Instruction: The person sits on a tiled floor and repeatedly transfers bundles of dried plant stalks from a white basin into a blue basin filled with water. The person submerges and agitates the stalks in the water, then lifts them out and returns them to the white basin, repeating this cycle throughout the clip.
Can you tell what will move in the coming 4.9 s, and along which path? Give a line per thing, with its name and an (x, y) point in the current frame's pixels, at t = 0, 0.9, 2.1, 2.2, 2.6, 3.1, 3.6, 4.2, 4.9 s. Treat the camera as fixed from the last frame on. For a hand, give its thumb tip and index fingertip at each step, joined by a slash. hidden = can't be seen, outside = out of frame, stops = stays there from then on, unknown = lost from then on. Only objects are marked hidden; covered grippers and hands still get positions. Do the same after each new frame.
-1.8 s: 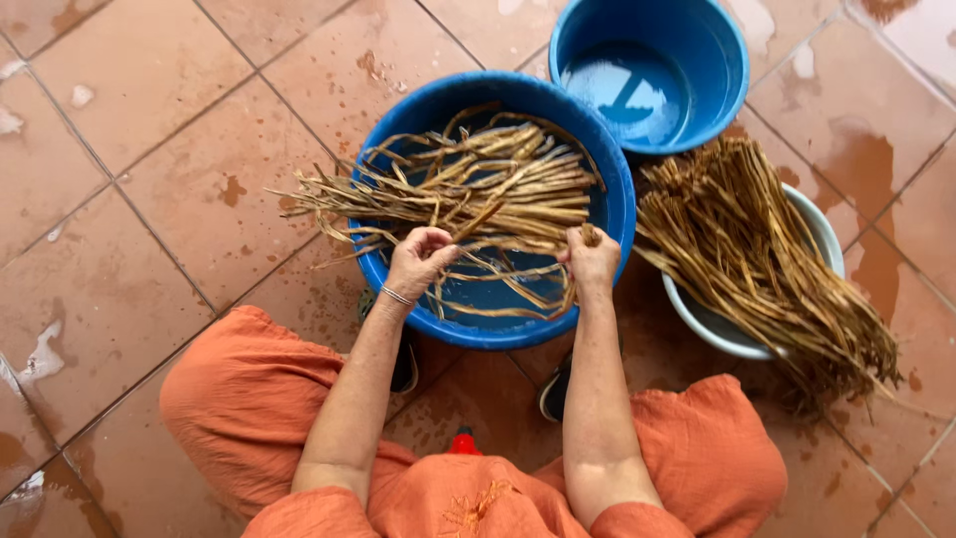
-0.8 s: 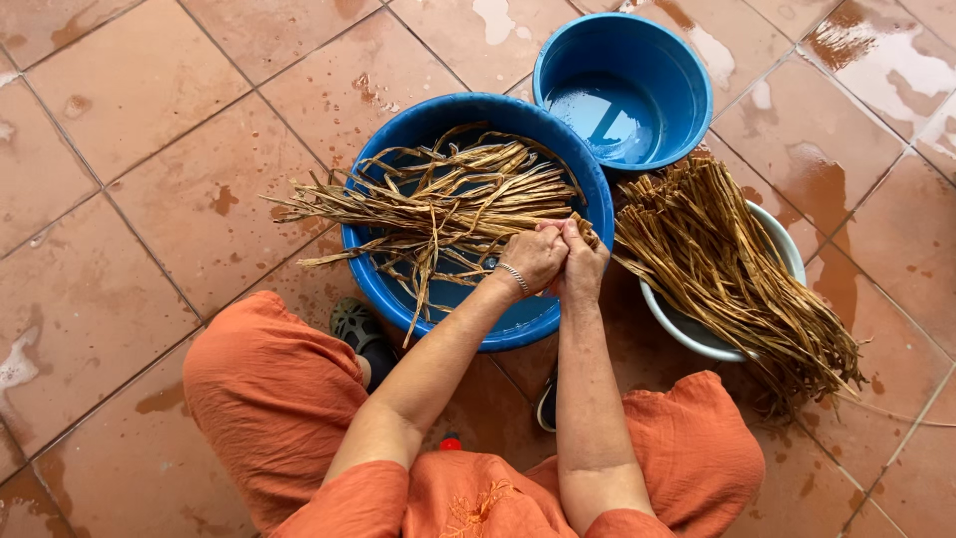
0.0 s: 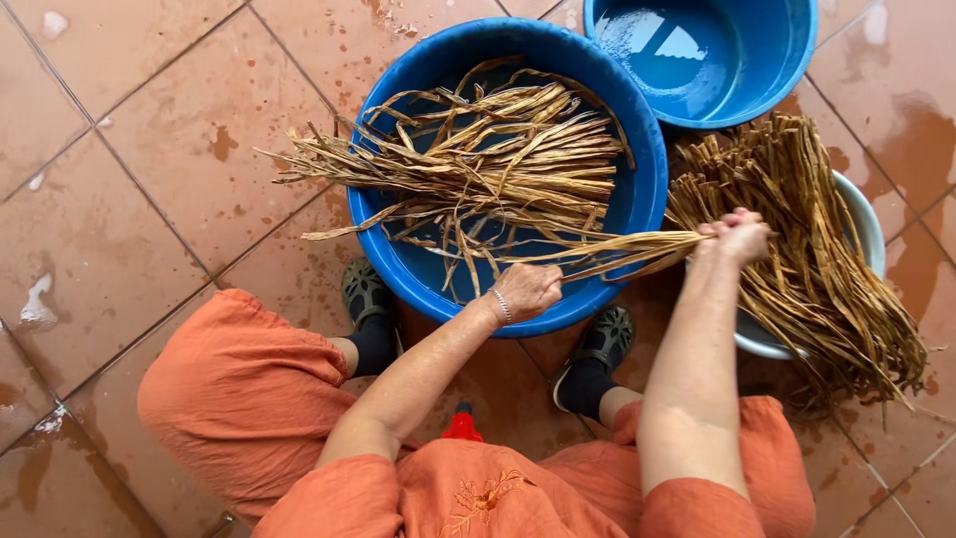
thick bundle of dried stalks: (590, 254) (585, 230) (490, 282) (495, 282) (503, 286) (531, 273) (535, 250) (614, 262) (519, 294)
left hand: (555, 284)/(549, 286) (591, 290)/(605, 199) (473, 310)/(475, 274) (483, 290)/(484, 260) (521, 233)/(518, 227) (543, 233)/(540, 227) (613, 243)/(602, 243) (514, 286)/(509, 289) (521, 254)/(530, 228)
right hand: (745, 217)/(740, 215) (714, 167)/(687, 175) (557, 216)/(560, 226) (558, 223)/(561, 231) (567, 233)/(560, 235) (577, 204)/(573, 201) (683, 202)/(667, 206) (784, 234)/(774, 231) (581, 227)/(583, 236)

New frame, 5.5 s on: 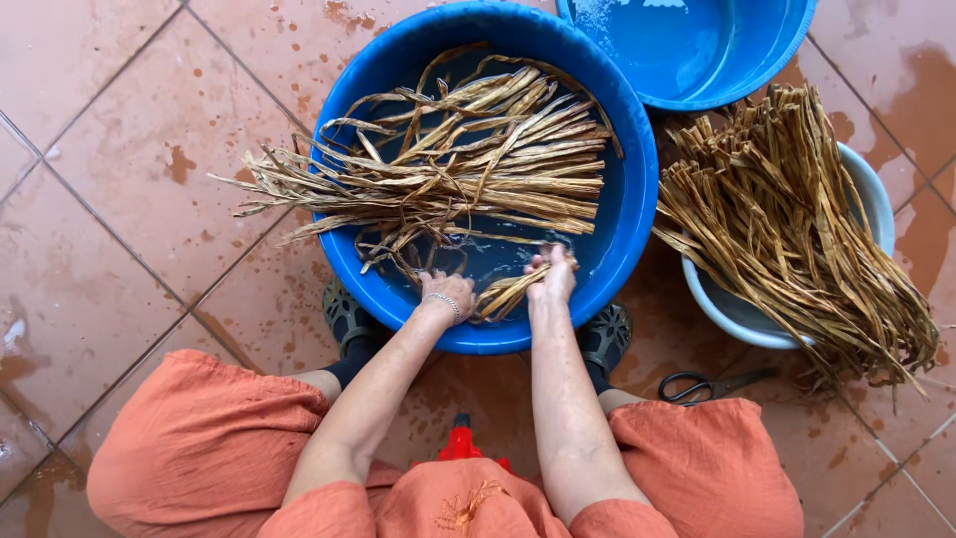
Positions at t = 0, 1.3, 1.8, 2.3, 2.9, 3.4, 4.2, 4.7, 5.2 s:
thick bundle of dried stalks: (493, 299) (484, 310) (568, 279) (624, 264) (642, 264) (724, 240) (537, 292) (552, 272) (553, 262)
left hand: (469, 295)/(466, 290) (568, 264)/(559, 262) (553, 302)/(547, 303) (477, 296)/(477, 291) (476, 279)/(495, 259) (442, 260)/(437, 257) (416, 216)/(414, 202) (494, 213)/(498, 198) (530, 192)/(537, 179)
right hand: (561, 242)/(550, 243) (586, 229)/(573, 235) (718, 220)/(708, 221) (821, 215)/(806, 216) (823, 213)/(800, 217) outside (563, 218)/(554, 225) (489, 261)/(484, 266) (523, 238)/(516, 241)

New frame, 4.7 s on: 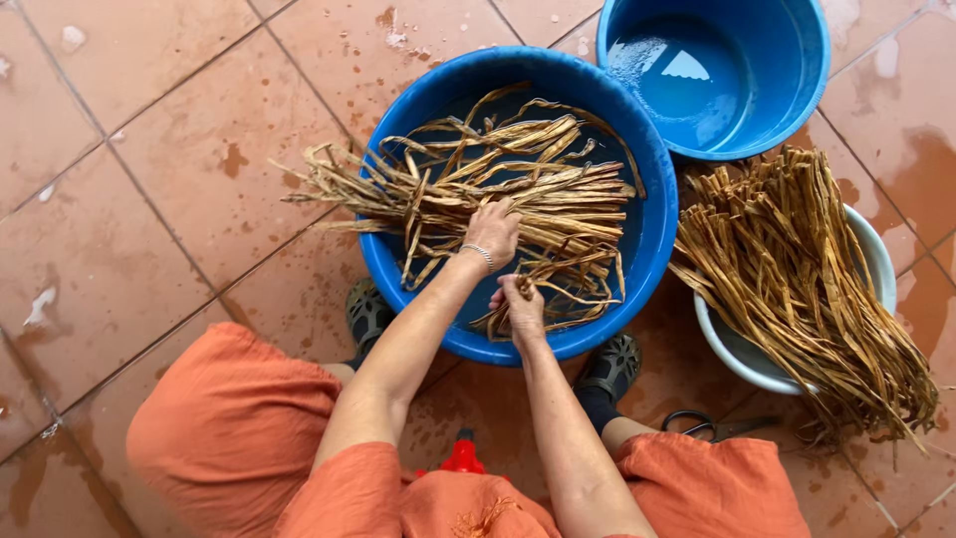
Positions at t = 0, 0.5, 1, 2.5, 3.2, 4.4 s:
thick bundle of dried stalks: (565, 291) (567, 282) (567, 284) (677, 264) (659, 281) (493, 311)
left hand: (515, 231)/(520, 219) (550, 215)/(557, 204) (556, 269)/(558, 259) (534, 306)/(534, 306) (471, 303)/(472, 288) (503, 295)/(509, 271)
right hand: (506, 277)/(500, 281) (540, 256)/(533, 260) (586, 245)/(592, 234) (843, 244)/(833, 246) (786, 256)/(777, 255) (582, 257)/(574, 266)

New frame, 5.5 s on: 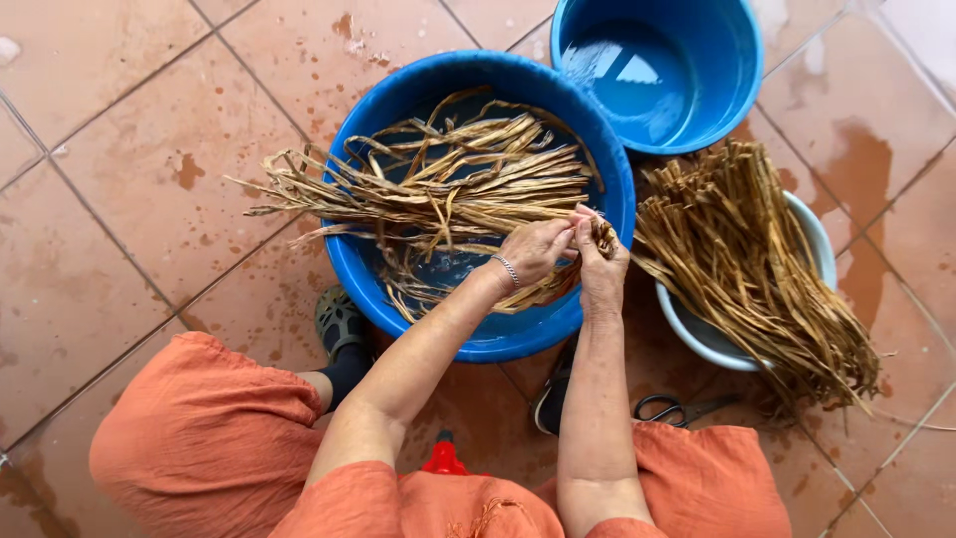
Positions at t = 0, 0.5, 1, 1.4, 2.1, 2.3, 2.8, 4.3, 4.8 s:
thick bundle of dried stalks: (515, 296) (493, 287) (528, 270) (558, 263) (593, 252) (536, 263) (505, 288) (338, 165) (279, 177)
left hand: (568, 233)/(571, 230) (606, 235)/(594, 243) (572, 261)/(569, 264) (519, 298)/(512, 303) (439, 292)/(438, 283) (466, 300)/(474, 262) (471, 314)/(465, 277) outside/(169, 39) (64, 27)/(123, 78)
right hand: (584, 219)/(577, 213) (641, 200)/(622, 208) (662, 193)/(650, 199) (714, 210)/(715, 209) (780, 216)/(764, 219) (647, 215)/(638, 219) (572, 218)/(565, 222) (440, 272)/(454, 250) (438, 271)/(454, 283)

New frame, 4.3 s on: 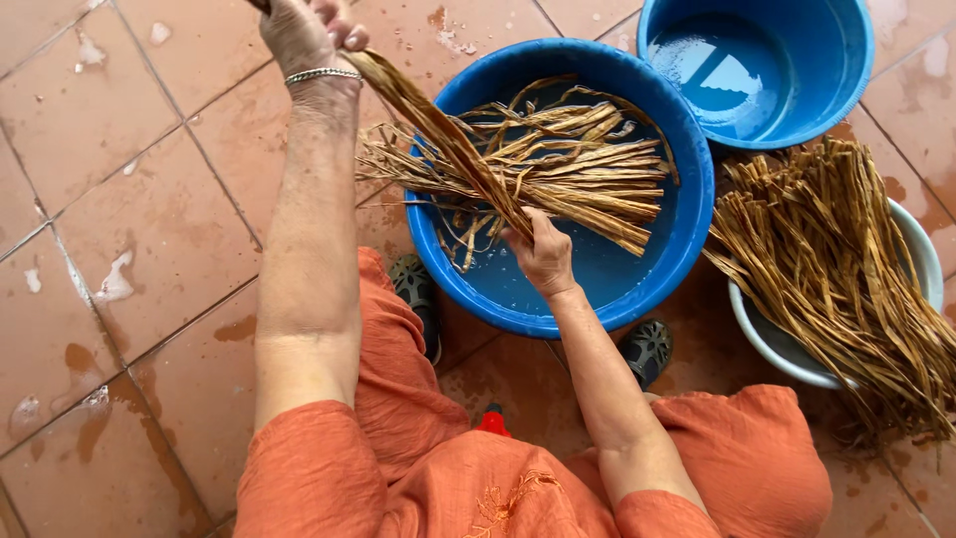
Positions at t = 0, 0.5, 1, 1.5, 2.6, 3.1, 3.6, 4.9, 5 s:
thick bundle of dried stalks: (426, 120) (376, 129) (417, 163) (764, 277) (833, 304) hidden hidden hidden hidden
thin bunch of dried stalks: hidden hidden hidden hidden (556, 231) (556, 231) (544, 266) (593, 280) (614, 281)
left hand: outside/(303, 10) (229, 2)/(264, 45) (356, 80)/(358, 88) (664, 201)/(660, 204) (498, 261)/(512, 221) (529, 277)/(527, 270) (525, 276)/(526, 280) (613, 279)/(606, 281) (601, 287)/(593, 288)
right hand: (504, 230)/(519, 211) (502, 231)/(515, 243) (542, 246)/(545, 241) (878, 360)/(871, 347) (707, 270)/(706, 252) (558, 257)/(556, 261) (586, 256)/(586, 257) (720, 229)/(704, 231) (759, 235)/(755, 232)

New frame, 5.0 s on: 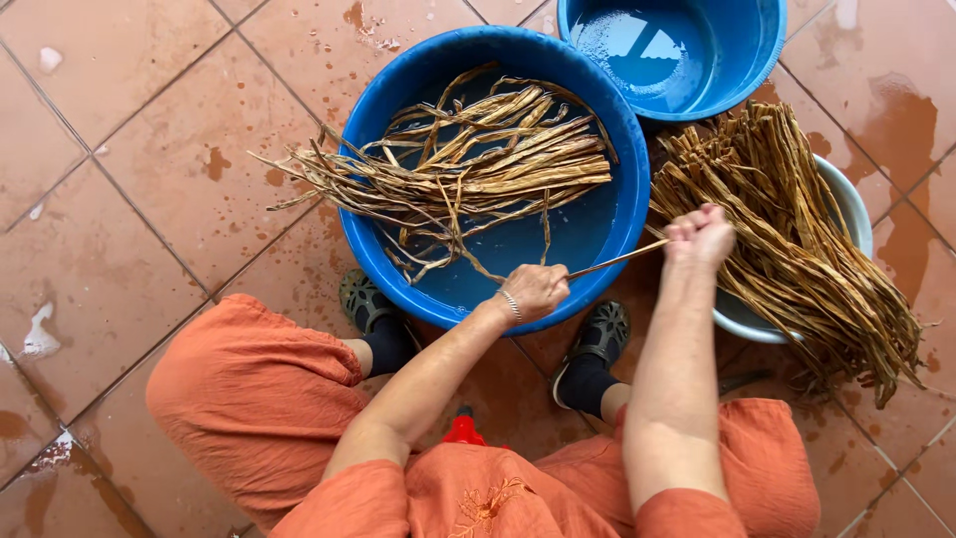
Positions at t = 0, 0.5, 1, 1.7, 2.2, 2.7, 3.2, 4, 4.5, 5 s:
thin bunch of dried stalks: (575, 273) (558, 265) (508, 305) (536, 291) (553, 269) (554, 268) (525, 290) (545, 278) (535, 284) (531, 285)
left hand: (562, 283)/(555, 284) (470, 290)/(469, 288) (451, 293)/(455, 288) (550, 235)/(551, 244) (534, 289)/(528, 291) (456, 284)/(456, 281) (465, 277)/(462, 273) (563, 201)/(562, 203) (579, 219)/(579, 225) (568, 223)/(568, 228)
right hand: (710, 213)/(705, 211) (706, 181)/(703, 185) (550, 225)/(556, 232) (561, 222)/(550, 225) (702, 226)/(695, 224) (714, 217)/(713, 215) (577, 201)/(581, 216) (572, 195)/(566, 188) (599, 204)/(589, 207) (584, 203)/(573, 205)

